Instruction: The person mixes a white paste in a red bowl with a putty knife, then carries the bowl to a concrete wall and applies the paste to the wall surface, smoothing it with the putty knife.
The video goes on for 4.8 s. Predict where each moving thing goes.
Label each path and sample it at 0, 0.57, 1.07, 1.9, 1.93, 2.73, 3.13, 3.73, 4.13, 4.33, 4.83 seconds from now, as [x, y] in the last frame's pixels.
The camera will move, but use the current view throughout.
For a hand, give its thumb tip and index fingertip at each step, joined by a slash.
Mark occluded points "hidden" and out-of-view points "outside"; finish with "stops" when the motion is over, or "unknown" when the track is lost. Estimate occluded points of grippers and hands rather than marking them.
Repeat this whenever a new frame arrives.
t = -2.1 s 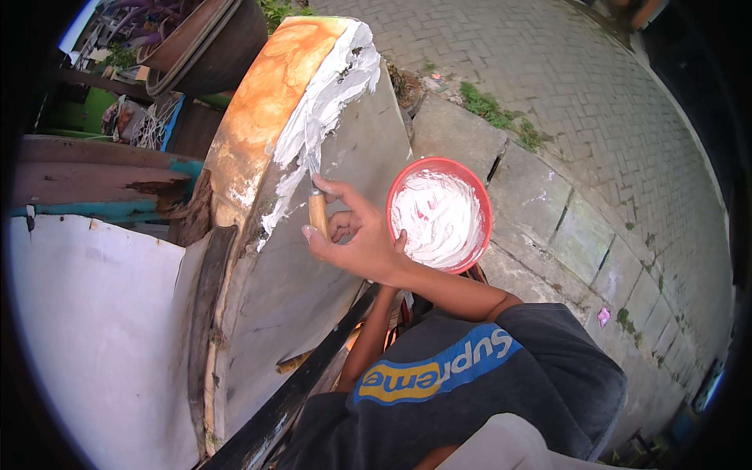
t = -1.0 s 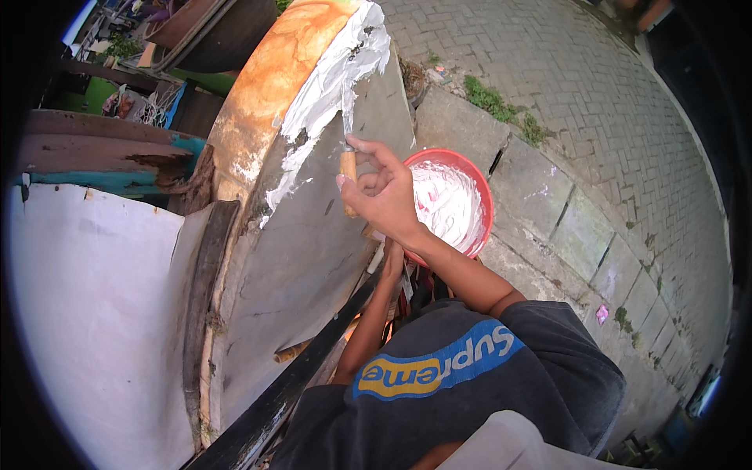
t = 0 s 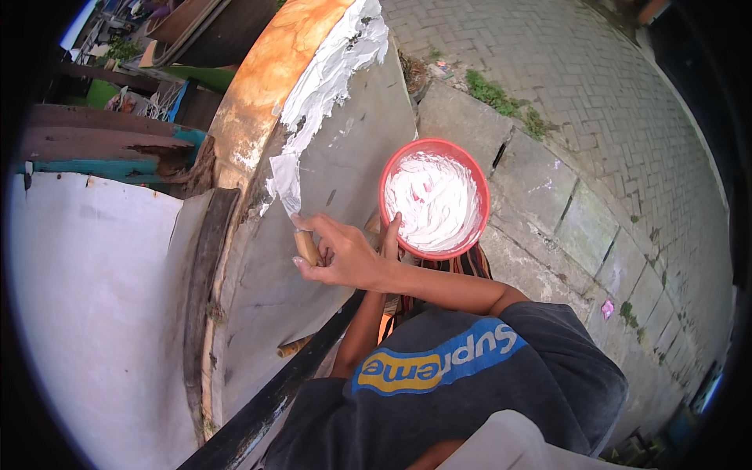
putty knife with wooden handle: [296, 220] [322, 207] [405, 120] [382, 122] [377, 123] [307, 157] [316, 165] [351, 141] [332, 165] [332, 140] [294, 217]
left hand: [400, 216]/[395, 211] [391, 219]/[393, 214] [391, 218]/[396, 216] [397, 222]/[403, 218] [398, 223]/[403, 218] [405, 221]/[406, 220] [409, 218]/[410, 214] [403, 229]/[406, 225] [403, 222]/[406, 218] stops
right hand: [300, 264]/[294, 220] [337, 235]/[330, 191] [417, 130]/[407, 120] [390, 134]/[386, 115] [388, 138]/[385, 117] [304, 206]/[314, 149] [314, 220]/[317, 161] [350, 182]/[356, 136] [334, 213]/[337, 155] [328, 193]/[337, 135] [299, 271]/[295, 210]

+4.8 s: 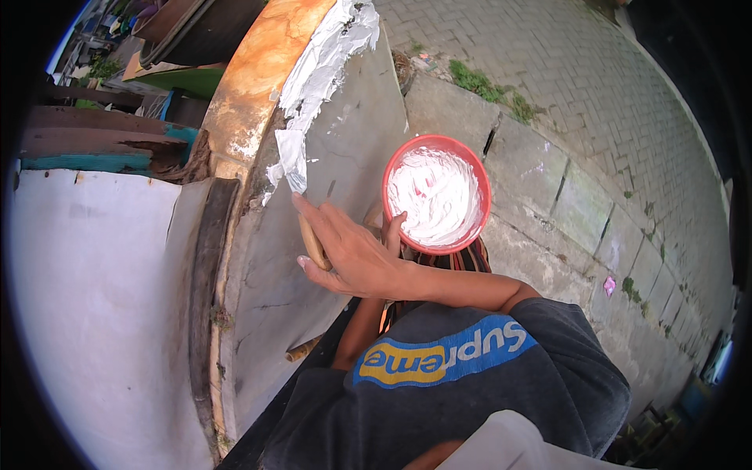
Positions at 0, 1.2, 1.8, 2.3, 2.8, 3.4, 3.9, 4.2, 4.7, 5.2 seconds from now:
red bowl of white paste: [436, 194] [431, 177] [414, 185] [400, 203] [415, 204] [417, 204] [425, 210] [428, 209] [427, 202] [436, 202]
putty knife with wooden handle: [301, 202] [475, 196] [457, 208] [387, 176] [327, 203] [322, 198] [321, 199] [312, 197] [330, 178] [309, 200]
metal scraper with bare gray blade: hidden [412, 261] [416, 273] [411, 282] [407, 290] [405, 287] [408, 287] [410, 285] stops
left hand: [401, 213]/[402, 208] [401, 195]/[384, 182] [377, 214]/[378, 207] [365, 235]/[381, 229] [378, 233]/[381, 224] [379, 228]/[381, 219] [385, 229]/[387, 216] [389, 228]/[392, 216] [389, 226]/[393, 214] [397, 233]/[393, 220]
right hand: [308, 260]/[302, 194] [481, 198]/[483, 193] [463, 199]/[461, 209] [417, 181]/[390, 172] [346, 220]/[329, 196] [352, 217]/[324, 202] [356, 215]/[325, 201] [351, 204]/[314, 201] [361, 186]/[330, 172] [328, 224]/[310, 194]

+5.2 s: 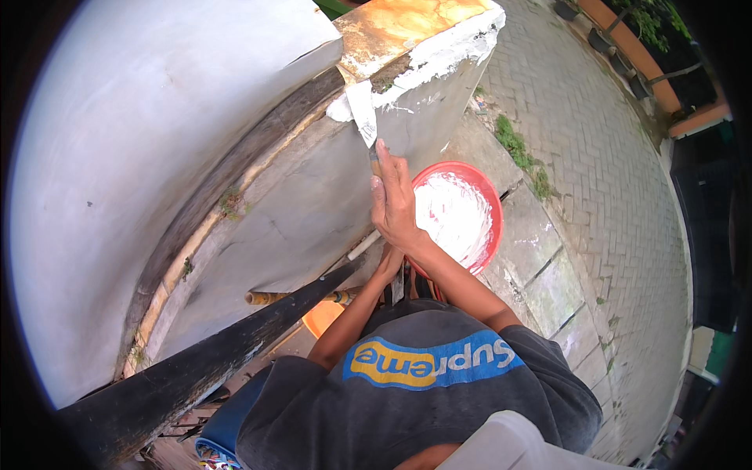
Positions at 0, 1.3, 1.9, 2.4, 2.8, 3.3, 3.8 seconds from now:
putty knife with wooden handle: [372, 148] [408, 146] [373, 155] [410, 144] [383, 147] [395, 127] [429, 127]
left hand: [407, 230]/[404, 219] [418, 220]/[411, 204] stops
right hand: [373, 179]/[380, 142] [421, 182]/[411, 142] [405, 192]/[378, 157] [437, 168]/[414, 136] [428, 167]/[394, 143] [432, 144]/[401, 125] [460, 150]/[430, 124]

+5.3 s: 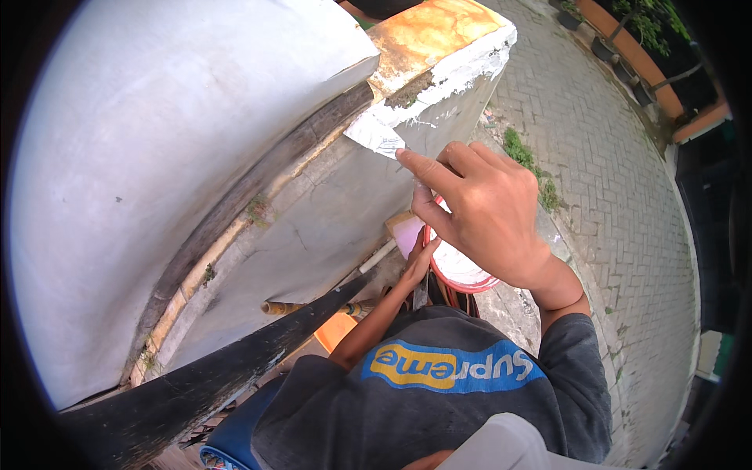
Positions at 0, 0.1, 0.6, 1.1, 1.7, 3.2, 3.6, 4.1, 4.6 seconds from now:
putty knife with wooden handle: [399, 154] [400, 148] [404, 139] [405, 133] [396, 120] [414, 162] [438, 142] [450, 138] [396, 164]
right hand: [434, 188]/[408, 157] [434, 181]/[408, 152] [433, 168]/[415, 146] [435, 158]/[419, 139] [434, 141]/[424, 124] [440, 193]/[421, 162] [458, 175]/[442, 145] [460, 164]/[454, 135] [383, 203]/[398, 162]

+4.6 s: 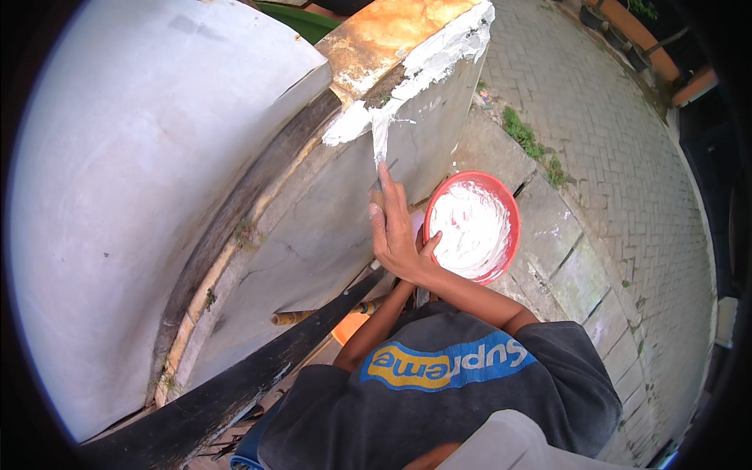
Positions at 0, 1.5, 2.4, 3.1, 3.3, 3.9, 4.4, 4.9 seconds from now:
putty knife with wooden handle: [381, 166] [402, 189] [409, 149] [414, 156] [418, 145] [427, 151] [435, 123] [424, 133]
right hand: [372, 207]/[382, 164] [412, 220]/[396, 191] [437, 170]/[402, 153] [432, 170]/[420, 149] [434, 162]/[422, 142] [444, 165]/[429, 147] [450, 143]/[436, 123] [435, 150]/[424, 133]

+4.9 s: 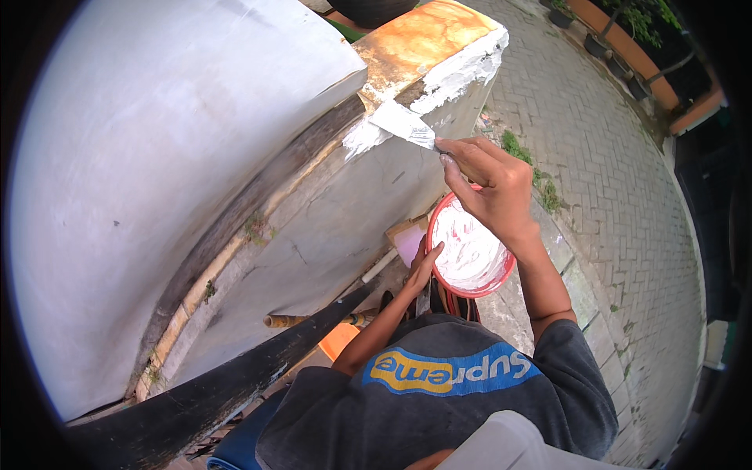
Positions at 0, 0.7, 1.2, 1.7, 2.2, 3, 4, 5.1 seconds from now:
red bowl of white paste: [470, 243] [468, 239] [464, 242] [462, 241] [464, 241] [459, 223] [461, 222] [451, 230]
putty knife with wooden handle: [438, 147] [428, 175] [388, 175] [376, 177] [404, 163] [515, 241] [469, 259] [427, 159]
metal scraper with bare gray blade: [423, 302] [420, 300] [413, 303] [412, 302] [412, 302] [414, 289] [417, 284] [407, 291]
left hand: [441, 242]/[432, 230] [434, 240]/[430, 227] [431, 247]/[426, 237] [430, 248]/[428, 239] [430, 250]/[424, 242] [419, 229]/[419, 225] [435, 223]/[419, 208] [413, 232]/[414, 228]
right hand: [447, 163]/[439, 147] [430, 193]/[426, 165] [397, 205]/[389, 177] [384, 206]/[379, 176] [405, 189]/[403, 160] [524, 255]/[520, 247] [471, 258]/[472, 261] [428, 176]/[427, 156]

